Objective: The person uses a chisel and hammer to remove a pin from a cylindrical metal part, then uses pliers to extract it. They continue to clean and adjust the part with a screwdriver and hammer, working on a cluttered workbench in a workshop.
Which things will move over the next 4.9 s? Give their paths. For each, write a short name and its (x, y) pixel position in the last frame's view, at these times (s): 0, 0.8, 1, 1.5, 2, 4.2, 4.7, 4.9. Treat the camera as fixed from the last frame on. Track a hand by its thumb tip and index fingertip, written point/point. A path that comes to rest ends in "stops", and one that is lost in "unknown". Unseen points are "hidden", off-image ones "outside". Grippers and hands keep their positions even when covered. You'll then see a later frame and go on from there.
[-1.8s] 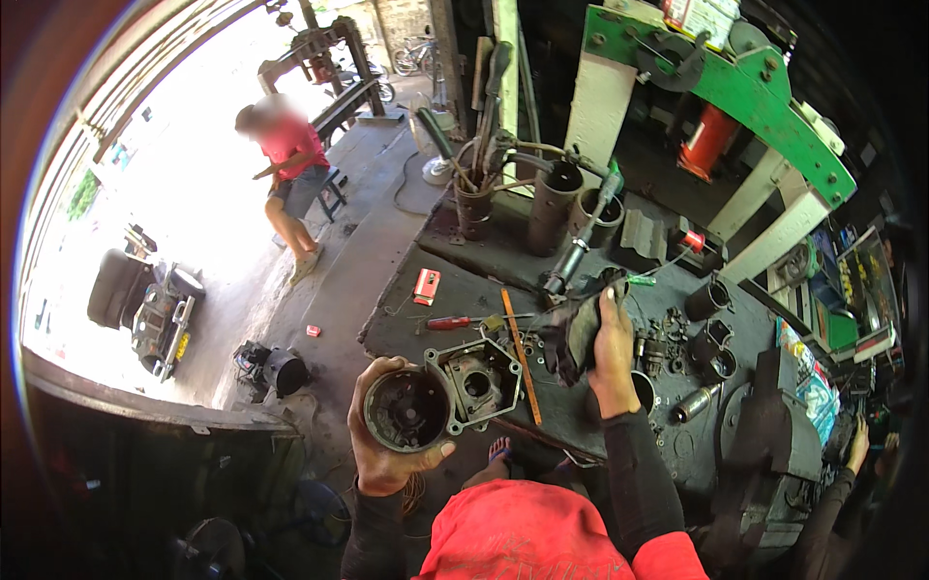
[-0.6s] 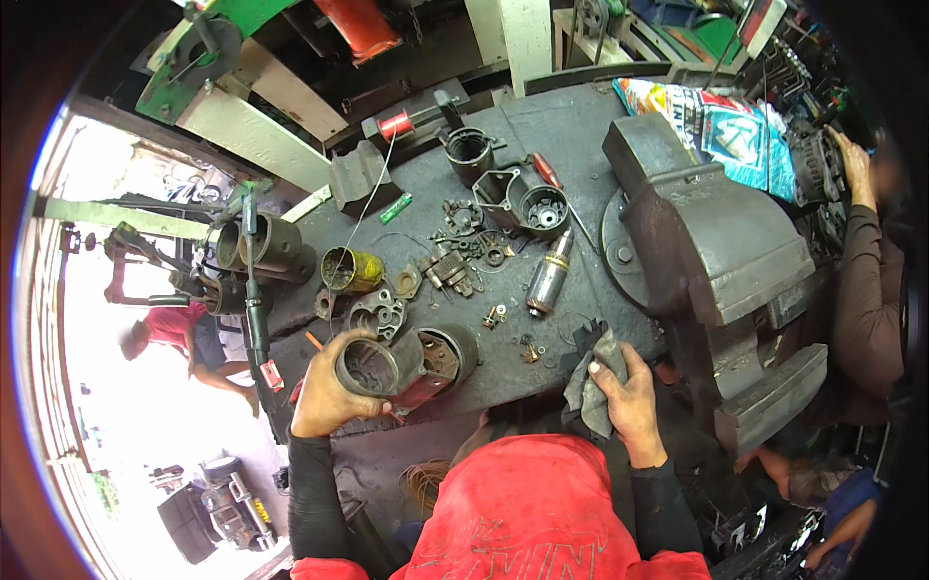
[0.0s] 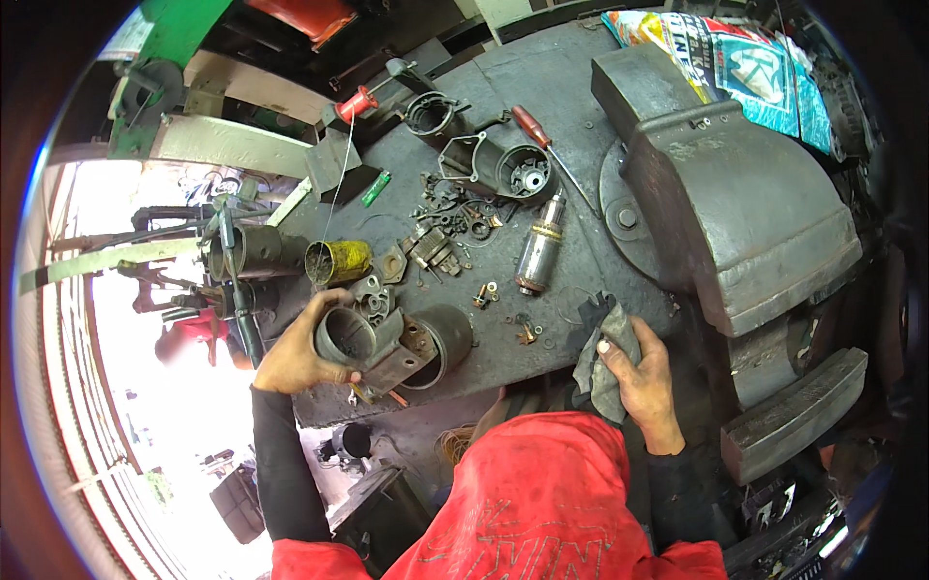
dirty grey rag: (604, 360) (608, 312) (598, 296) (583, 309) (573, 317) hidden hidden hidden
red-handled screwdriver with metal cap: (311, 376) (311, 376) (311, 376) (311, 376) hidden (418, 401) (453, 368) (476, 370)
left hand: (357, 383)/(351, 302) (384, 406)/(354, 327) (385, 404)/(345, 318) (387, 388)/(340, 312) (332, 415)/(288, 371) (345, 510)/(327, 478) (451, 479)/(471, 468) (467, 427)/(474, 418)
right hand: (601, 346)/(603, 326) (602, 328)/(620, 286) (591, 323)/(610, 273) (568, 332)/(578, 283) (588, 281)/(595, 259) (337, 532)/(330, 535) (486, 525)/(519, 514) (516, 524)/(540, 521)

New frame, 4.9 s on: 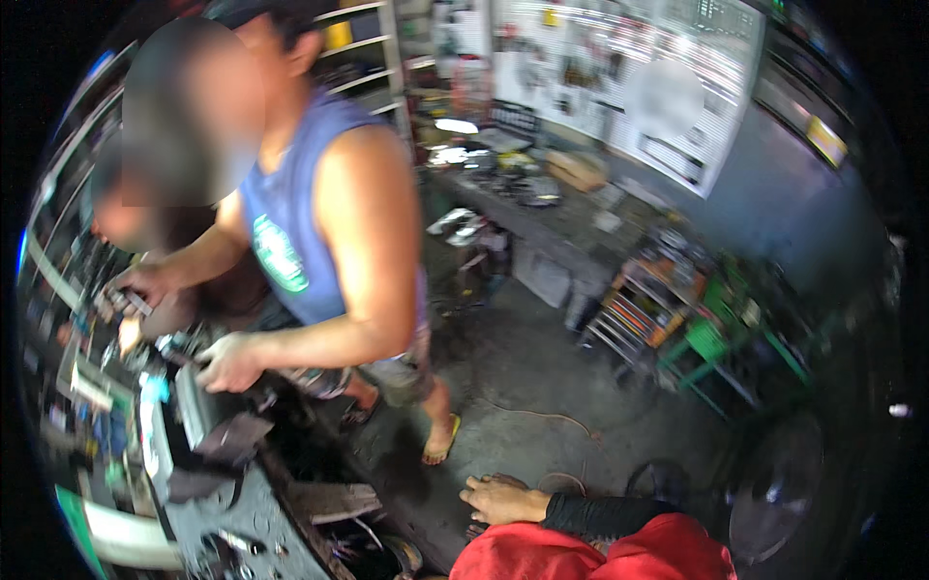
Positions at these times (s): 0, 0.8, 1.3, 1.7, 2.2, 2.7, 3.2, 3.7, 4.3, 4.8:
red-handled screwdriver with metal cap: (414, 577) (441, 511) (506, 490) hidden hidden hidden hidden hidden hidden hidden
left hand: outside/(410, 578) (452, 509)/(442, 515) (522, 480)/(519, 487) (512, 429)/(512, 450) (525, 405)/(490, 403) (448, 351)/(424, 365) (376, 310)/(365, 328) (361, 313)/(360, 329) (369, 254)/(375, 260) (252, 178)/(252, 187)
right hand: (475, 517)/(465, 496) (587, 418)/(587, 401) (564, 281)/(556, 271) (542, 274)/(539, 270) (490, 248)/(487, 246) (389, 219)/(383, 222) (285, 222)/(282, 226) (251, 234)/(250, 240) (219, 247)/(217, 253) (176, 221)/(173, 225)

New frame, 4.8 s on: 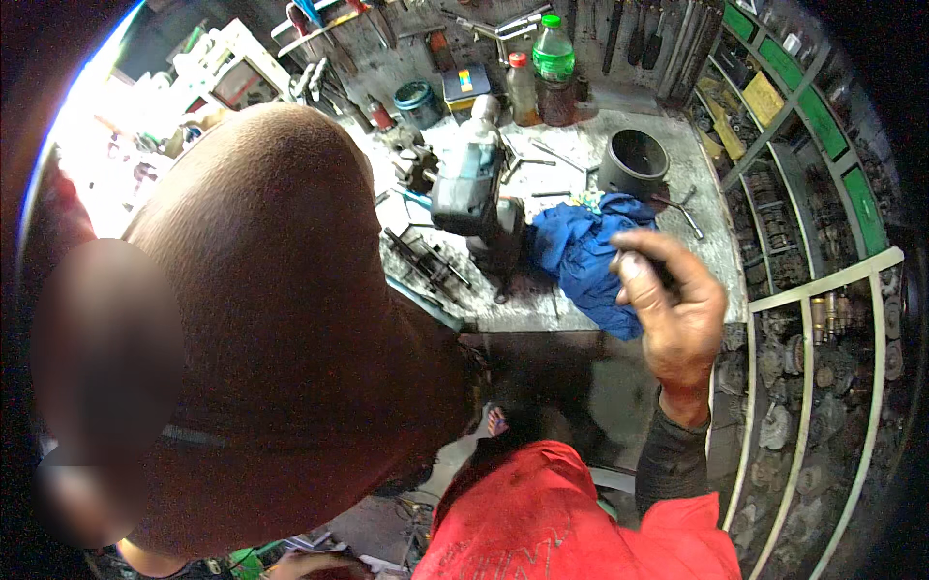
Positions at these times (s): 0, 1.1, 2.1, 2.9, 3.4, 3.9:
claw hammer with blue grip: (424, 302) (384, 292) (536, 321) (394, 528) outside outside
left hand: outside/(359, 574) (532, 545)/(511, 518) (528, 540)/(510, 517) unknown
right hand: (624, 266)/(616, 250) (423, 345)/(425, 305) (608, 347)/(585, 323) (523, 504)/(489, 495) (376, 563)/(356, 546) outside/(304, 568)

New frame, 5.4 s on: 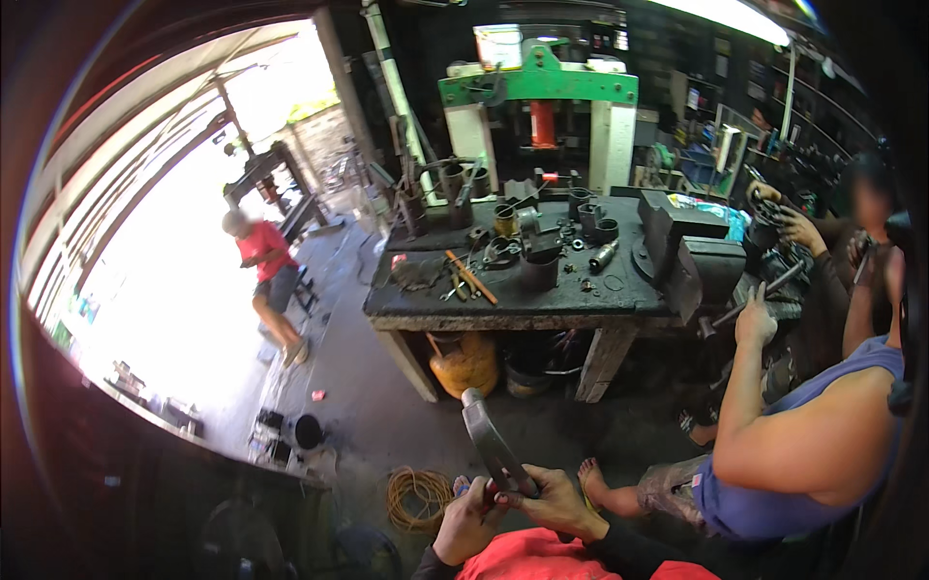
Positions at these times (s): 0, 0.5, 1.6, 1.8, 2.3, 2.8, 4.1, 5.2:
red-handled screwdriver with metal cap: (492, 497) (495, 377) (554, 192) (555, 192) (556, 199) (558, 199) (552, 197) (540, 218)
claw hammer with blue grip: (498, 449) (533, 333) (535, 324) (544, 323) (547, 324) (543, 326) (541, 324) (537, 320)
left hand: (506, 502)/(493, 489) (498, 391)/(513, 365) (560, 200)/(560, 183) (562, 201)/(559, 181) (563, 213)/(558, 192) (566, 212)/(559, 191) (562, 210)/(560, 201) (539, 231)/(563, 222)
right hand: (497, 499)/(496, 480) (500, 367)/(512, 363) (522, 325)/(534, 326) (529, 320)/(540, 327) stops

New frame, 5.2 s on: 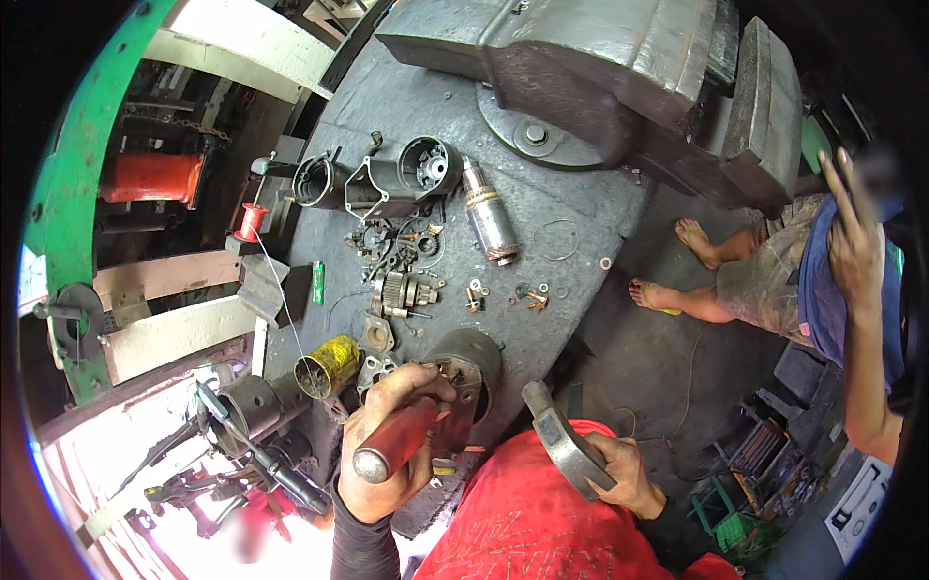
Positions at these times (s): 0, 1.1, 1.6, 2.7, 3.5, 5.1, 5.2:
red-handled screwdriver with metal cap: (402, 434) (485, 357) (491, 349) (391, 429) (421, 435) (523, 374) (486, 358)
claw hammer with blue grip: (566, 445) (677, 530) hidden (613, 485) (605, 480) (704, 467) (771, 425)
left hand: (422, 423)/(426, 376) (465, 385)/(458, 352) (463, 379)/(455, 353) (425, 396)/(422, 380) (452, 420)/(450, 382) (465, 392)/(470, 377) (450, 384)/(456, 369)
right hand: (566, 470)/(573, 449) outside/(664, 565) unknown

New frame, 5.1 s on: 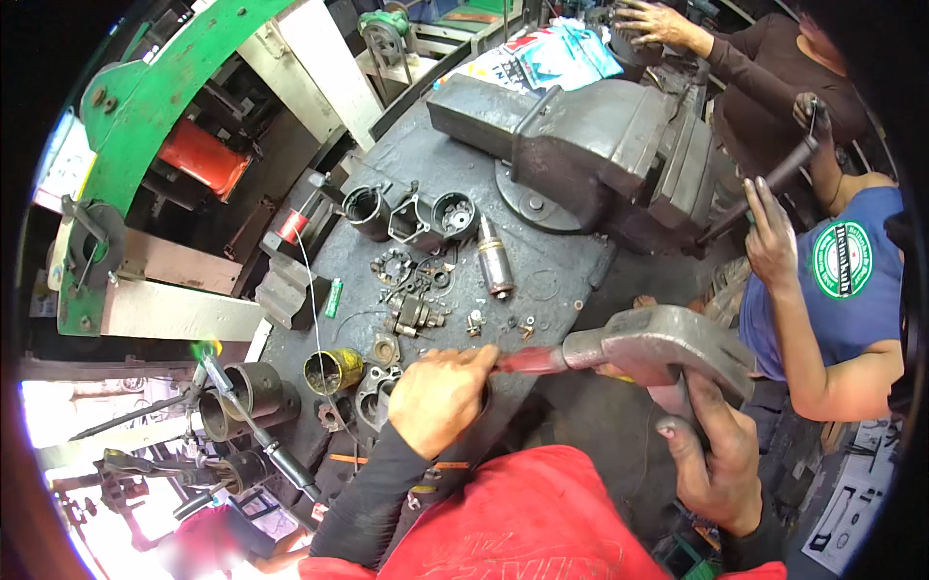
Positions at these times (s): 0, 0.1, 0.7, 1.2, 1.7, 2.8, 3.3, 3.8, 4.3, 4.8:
red-handled screwdriver with metal cap: (523, 361) (495, 347) (378, 406) (400, 395) (398, 380) (404, 378) (433, 379) (431, 371) (398, 388) (402, 381)
claw hammer with blue grip: (668, 355) (707, 343) (581, 455) (562, 454) (568, 448) (575, 435) (596, 416) (614, 379) (606, 387) (606, 392)
left hand: (475, 375)/(481, 363) (464, 367)/(470, 356) (433, 368)/(437, 358) (449, 372)/(451, 360) stops
right hand: (672, 431)/(702, 349) (689, 435)/(726, 355) (586, 494)/(580, 465) (566, 484)/(563, 458) (572, 482)/(572, 456) (577, 468)/(577, 452) (595, 454)/(599, 416) (609, 437)/(612, 384) (601, 426)/(604, 398) (602, 430)/(606, 407)

